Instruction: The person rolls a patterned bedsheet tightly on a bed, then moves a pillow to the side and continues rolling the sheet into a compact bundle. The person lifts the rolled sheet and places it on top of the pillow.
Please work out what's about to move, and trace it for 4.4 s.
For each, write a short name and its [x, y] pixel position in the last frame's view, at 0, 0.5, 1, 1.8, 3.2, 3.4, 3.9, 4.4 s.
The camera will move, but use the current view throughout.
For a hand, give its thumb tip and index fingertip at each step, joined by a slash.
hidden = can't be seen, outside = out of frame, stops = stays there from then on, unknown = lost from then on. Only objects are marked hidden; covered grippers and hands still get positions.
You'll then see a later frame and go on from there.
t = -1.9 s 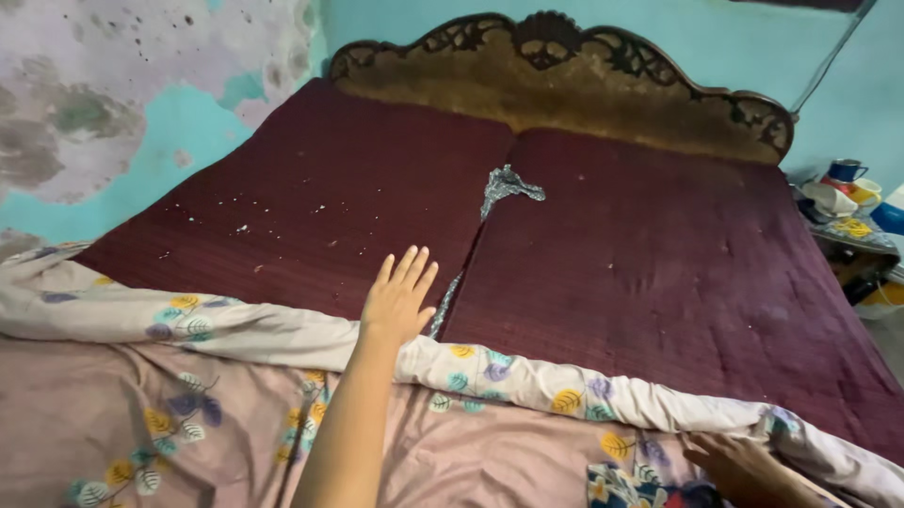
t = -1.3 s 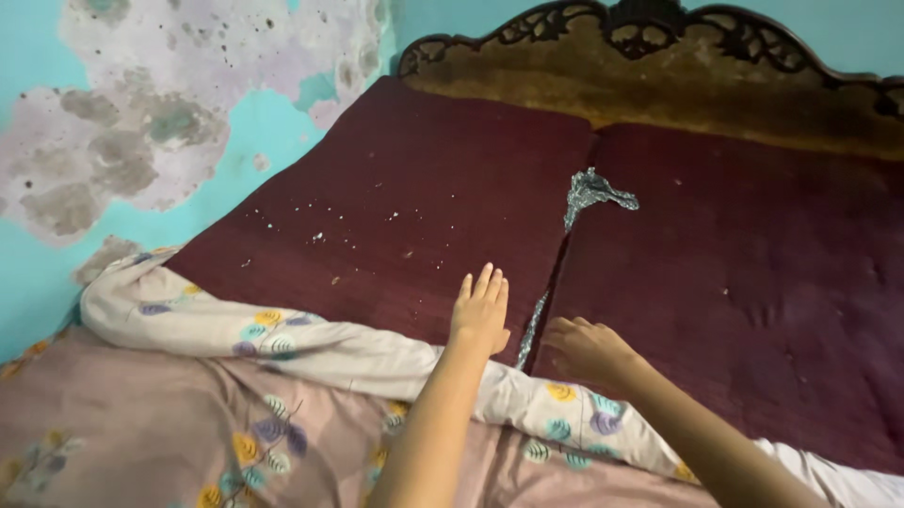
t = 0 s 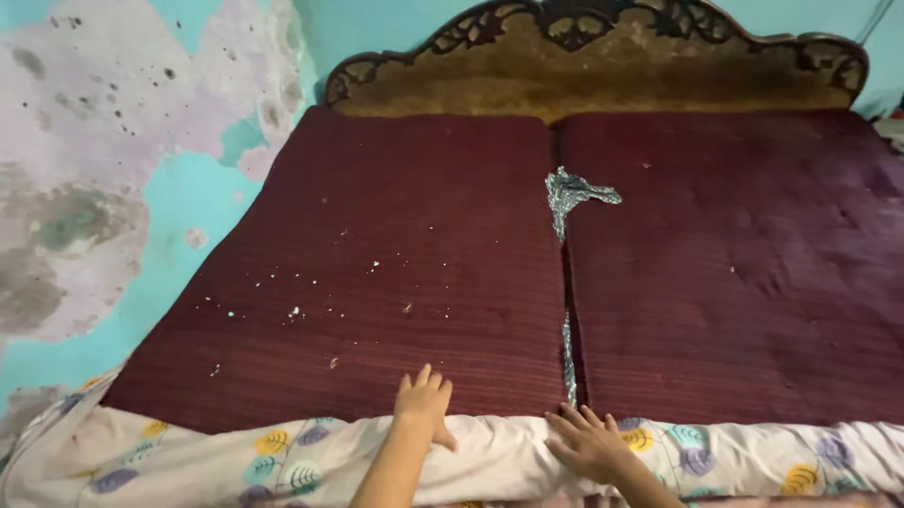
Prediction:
pink leaf-patterned bedsheet: [508, 463] [504, 465] [501, 489] outside outside outside outside [456, 504]
left hand: [450, 450]/[447, 381] [428, 457]/[438, 418] [394, 468]/[422, 411] [376, 489]/[385, 460] [371, 488]/[375, 447] [380, 490]/[376, 438] [417, 485]/[402, 442] [398, 479]/[383, 453]
right hand: [550, 442]/[551, 412] [547, 451]/[555, 420] [581, 495]/[574, 450] outside outside/[604, 487] [568, 502]/[560, 482] [477, 488]/[469, 447] [474, 495]/[467, 456]

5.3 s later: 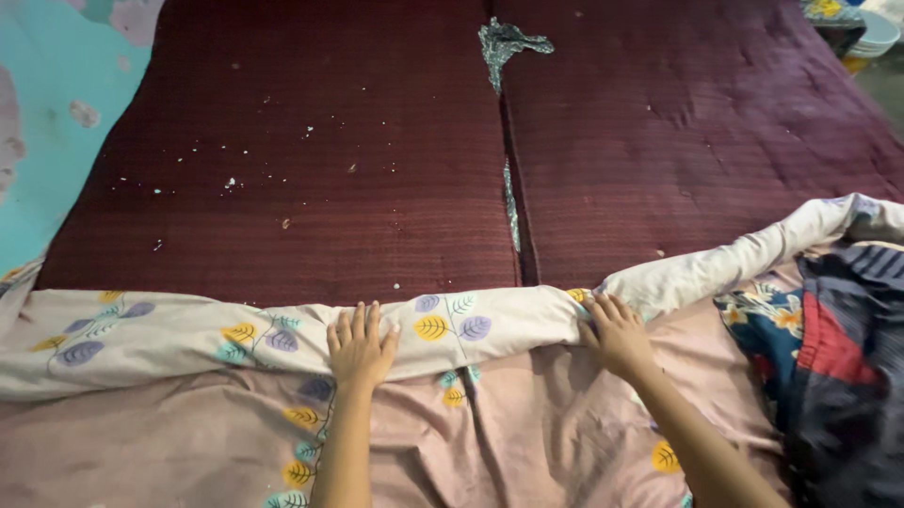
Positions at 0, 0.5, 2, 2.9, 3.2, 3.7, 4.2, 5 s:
pink leaf-patterned bedsheet: [487, 360] [523, 405] [496, 412] [463, 396] [499, 399] [552, 408] [557, 425] [568, 441]
left hand: [394, 330]/[373, 303] [414, 358]/[394, 332] [445, 363]/[442, 331] [451, 362]/[432, 326] [454, 378]/[434, 321] [459, 382]/[433, 329] [453, 396]/[437, 345] [448, 380]/[449, 323]
right hand: [582, 327]/[588, 299] [601, 373]/[599, 340] [580, 387]/[591, 344] [584, 376]/[573, 356] [602, 366]/[588, 335] [662, 367]/[643, 320] [684, 370]/[669, 334] [696, 387]/[686, 341]

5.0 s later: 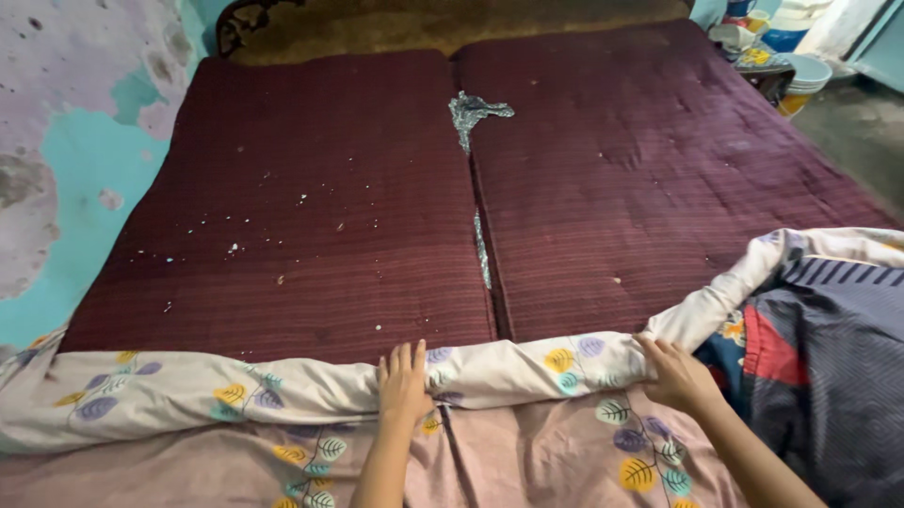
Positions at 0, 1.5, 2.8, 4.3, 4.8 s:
pink leaf-patterned bedsheet: [480, 398] [499, 456] stops
left hand: [424, 392]/[421, 340] [437, 337]/[417, 282] [420, 338]/[410, 284] [459, 386]/[425, 303] outside/[431, 454]
right hand: [647, 377]/[634, 335] [634, 289]/[619, 251] [630, 350]/[618, 305] [705, 372]/[686, 289] outside/[891, 403]

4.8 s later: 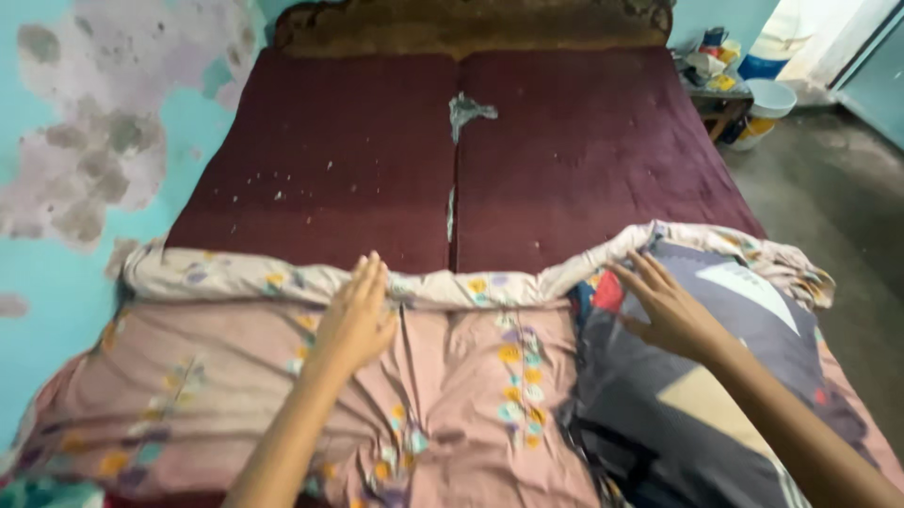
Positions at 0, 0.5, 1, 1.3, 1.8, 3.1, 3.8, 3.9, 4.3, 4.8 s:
left hand: [400, 313]/[383, 261] [455, 381]/[430, 313] [583, 415]/[552, 345] [620, 403]/[590, 334] [646, 376]/[626, 322] [658, 357]/[603, 347] [669, 365]/[632, 366] [669, 366]/[635, 366] [677, 364]/[618, 341] [698, 352]/[622, 336]
right hand: [624, 320]/[613, 261] [733, 356]/[731, 295] [852, 376]/[848, 312] [864, 376]/[859, 314] [850, 367]/[846, 312] [832, 363]/[869, 339] [851, 372]/[859, 364] [849, 373]/[860, 366] [855, 364]/[853, 363] [841, 377]/[863, 366]

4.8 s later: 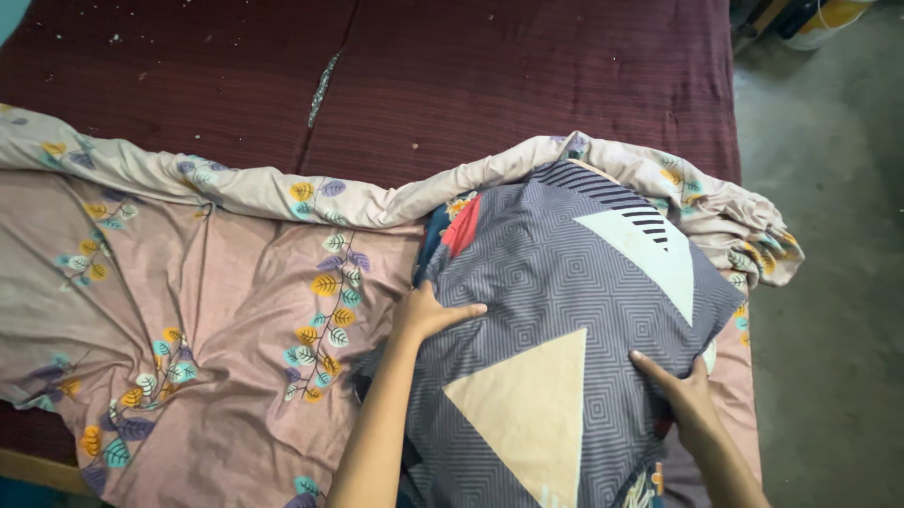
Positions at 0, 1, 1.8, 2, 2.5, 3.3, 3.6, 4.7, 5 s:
left hand: [482, 312]/[427, 283] [478, 325]/[410, 304] [458, 341]/[405, 330] [459, 339]/[389, 310] [482, 333]/[495, 283] [515, 335]/[479, 293] [500, 343]/[474, 306] [474, 305]/[436, 289] [475, 304]/[435, 289]
right hand: [639, 360]/[682, 349] [629, 344]/[671, 332] [629, 353]/[651, 342] [626, 353]/[669, 330] [534, 338]/[545, 293] [536, 321]/[547, 282] [544, 313]/[557, 274] [577, 307]/[586, 258] [580, 309]/[593, 259]

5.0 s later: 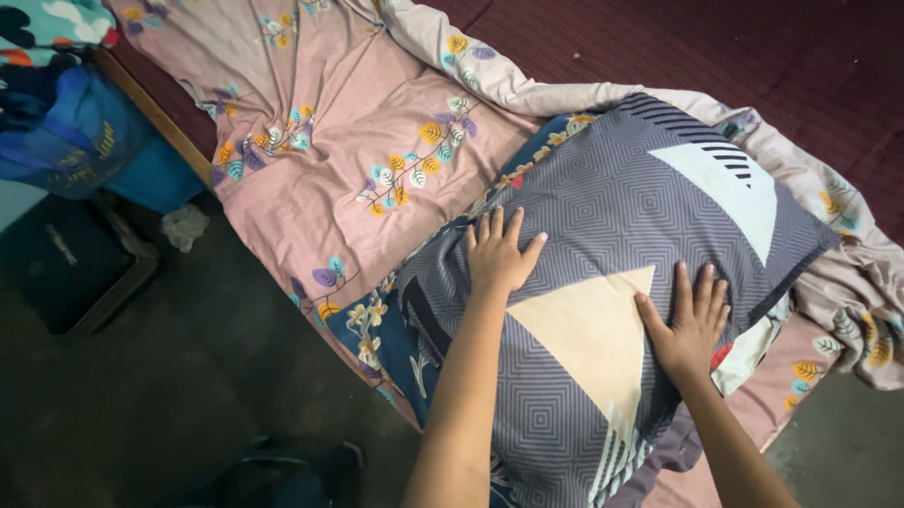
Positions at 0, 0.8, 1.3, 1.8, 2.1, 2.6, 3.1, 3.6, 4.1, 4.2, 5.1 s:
pillow stack with grey triangle-patterned cover: [600, 282] [600, 282] [611, 276] [613, 276] [609, 271] [588, 273] [448, 180] outside outside outside outside
left hand: [544, 238]/[518, 207] [554, 241]/[514, 208] [547, 232]/[498, 208] [540, 238]/[492, 232] [532, 235]/[501, 216] [500, 225]/[473, 201] [381, 124]/[356, 101] [97, 29]/[94, 16] outside outside outside
right hand: [640, 301]/[689, 264] [689, 336]/[749, 351] [702, 335]/[755, 363] [723, 339]/[712, 360] [732, 343]/[700, 349] [744, 341]/[714, 337] [714, 231]/[678, 230] [515, 82]/[496, 93] outside outside outside

